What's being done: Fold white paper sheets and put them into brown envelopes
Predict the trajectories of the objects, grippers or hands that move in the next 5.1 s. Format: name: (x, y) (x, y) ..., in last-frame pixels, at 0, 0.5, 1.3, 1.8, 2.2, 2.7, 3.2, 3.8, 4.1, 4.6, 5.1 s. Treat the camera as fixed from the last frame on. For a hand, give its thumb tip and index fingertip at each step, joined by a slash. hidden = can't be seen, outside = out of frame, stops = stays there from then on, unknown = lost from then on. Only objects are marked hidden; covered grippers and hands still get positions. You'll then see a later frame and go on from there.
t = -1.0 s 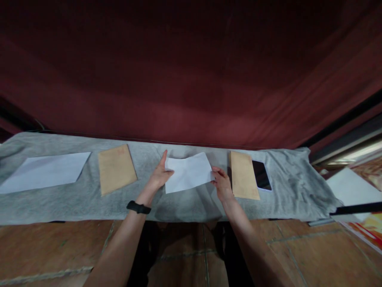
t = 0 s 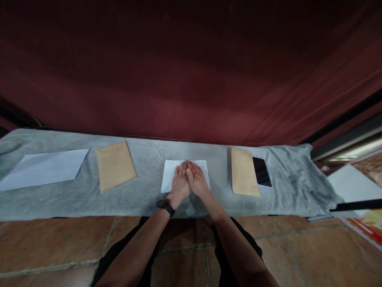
left hand: (190, 178)/(192, 166) (181, 175)/(180, 164) (175, 175)/(169, 164) (187, 185)/(187, 173) (180, 182)/(175, 170) (190, 177)/(189, 165) (186, 174)/(188, 163) (185, 173)/(183, 162) (183, 174)/(180, 163) stops
right hand: (188, 171)/(187, 163) (187, 174)/(190, 164) (206, 174)/(211, 165) (190, 181)/(192, 170) (201, 180)/(205, 169) (194, 170)/(193, 162) (189, 171)/(189, 164) (193, 171)/(196, 161) (197, 172)/(202, 162) (201, 172)/(206, 162) (188, 180)/(189, 169)

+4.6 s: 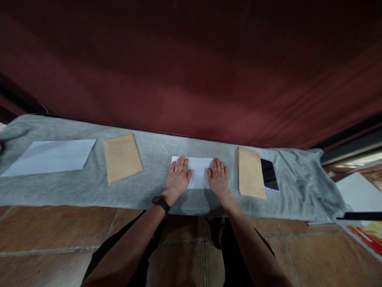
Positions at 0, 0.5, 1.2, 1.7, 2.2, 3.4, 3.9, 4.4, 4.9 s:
left hand: (190, 171)/(187, 160) (190, 171)/(187, 160) (195, 176)/(195, 163) (202, 184)/(197, 169) (196, 182)/(191, 168) (190, 172)/(189, 161) (193, 171)/(190, 161) stops
right hand: (208, 170)/(213, 160) (195, 177)/(196, 166) (201, 178)/(203, 166) (201, 178)/(203, 166) (202, 178)/(206, 166) (194, 173)/(191, 165) (196, 172)/(195, 162) (198, 172)/(199, 162) (200, 173)/(204, 162)

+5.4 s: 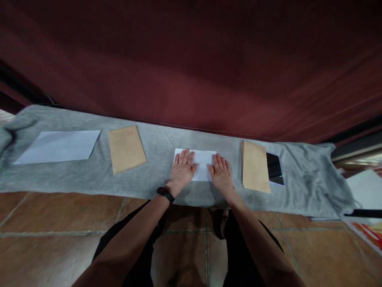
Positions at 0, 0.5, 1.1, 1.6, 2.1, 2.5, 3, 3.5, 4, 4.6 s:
left hand: (196, 165)/(192, 153) (196, 165)/(192, 153) (192, 163)/(188, 152) (183, 160)/(178, 150) (204, 170)/(202, 158) (197, 166)/(192, 154) (192, 164)/(187, 153) (196, 163)/(196, 154) (193, 161)/(194, 151) (194, 162)/(192, 151)
right hand: (210, 167)/(214, 156) (210, 166)/(211, 155) (197, 170)/(200, 158) (203, 169)/(206, 158) (207, 170)/(208, 159) (206, 169)/(209, 158) (213, 165)/(218, 156) (197, 161)/(197, 154) (196, 159)/(200, 151) (205, 160)/(210, 151)

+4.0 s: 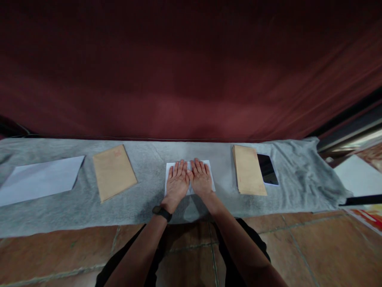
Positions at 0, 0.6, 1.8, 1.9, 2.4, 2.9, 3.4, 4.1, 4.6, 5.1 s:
left hand: (186, 175)/(186, 164) (187, 175)/(184, 164) (189, 186)/(186, 174) (194, 190)/(191, 177) (196, 196)/(190, 181) (198, 200)/(190, 182) (195, 199)/(193, 183) (186, 191)/(183, 178) (183, 185)/(178, 173) (186, 182)/(187, 169)
right hand: (189, 172)/(192, 162) (198, 172)/(202, 161) (194, 182)/(195, 170) (194, 182)/(195, 170) (197, 183)/(199, 171) (212, 184)/(213, 171) (195, 198)/(194, 183) (202, 191)/(207, 176) (203, 184)/(208, 171) (186, 178)/(188, 169)

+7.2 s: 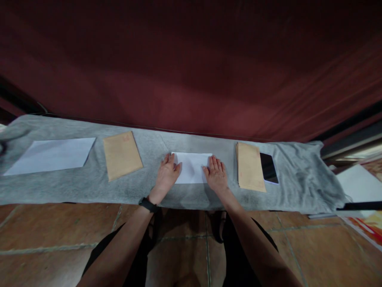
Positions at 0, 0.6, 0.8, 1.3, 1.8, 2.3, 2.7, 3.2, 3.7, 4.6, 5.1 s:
folded white paper sheet: (192, 167) (192, 164) (195, 163) (200, 160) (190, 167) stops
left hand: (178, 164)/(174, 155) (177, 161)/(171, 151) (175, 153)/(178, 151) (187, 167)/(177, 151) (172, 165)/(170, 147) (193, 171)/(192, 160) (189, 172)/(190, 160) (188, 170)/(191, 159) (194, 183)/(196, 170) (193, 193)/(197, 179) (192, 172)/(194, 163)
right hand: (205, 168)/(211, 158) (184, 180)/(187, 162) (191, 169)/(190, 159) (213, 157)/(212, 154) (211, 174)/(212, 161) (204, 165)/(205, 157) (190, 168)/(190, 160) (191, 167)/(190, 158) (196, 166)/(195, 157) stops

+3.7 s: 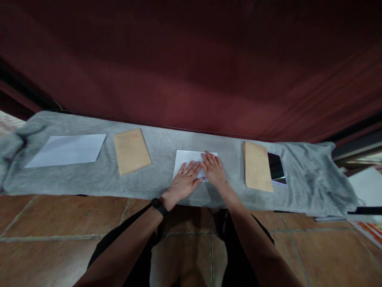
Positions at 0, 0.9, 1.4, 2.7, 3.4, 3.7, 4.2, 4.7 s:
left hand: (201, 181)/(204, 168) (201, 190)/(204, 177) (199, 169)/(200, 161) (190, 164)/(187, 153) (191, 164)/(188, 153) (190, 164)/(188, 153) (209, 181)/(208, 168) (213, 197)/(213, 181)
right hand: (203, 164)/(202, 155) (203, 164)/(202, 155) (203, 165)/(202, 156) (210, 168)/(214, 157) (199, 175)/(200, 164) (207, 172)/(210, 160) (214, 167)/(213, 160) (200, 166)/(197, 160)

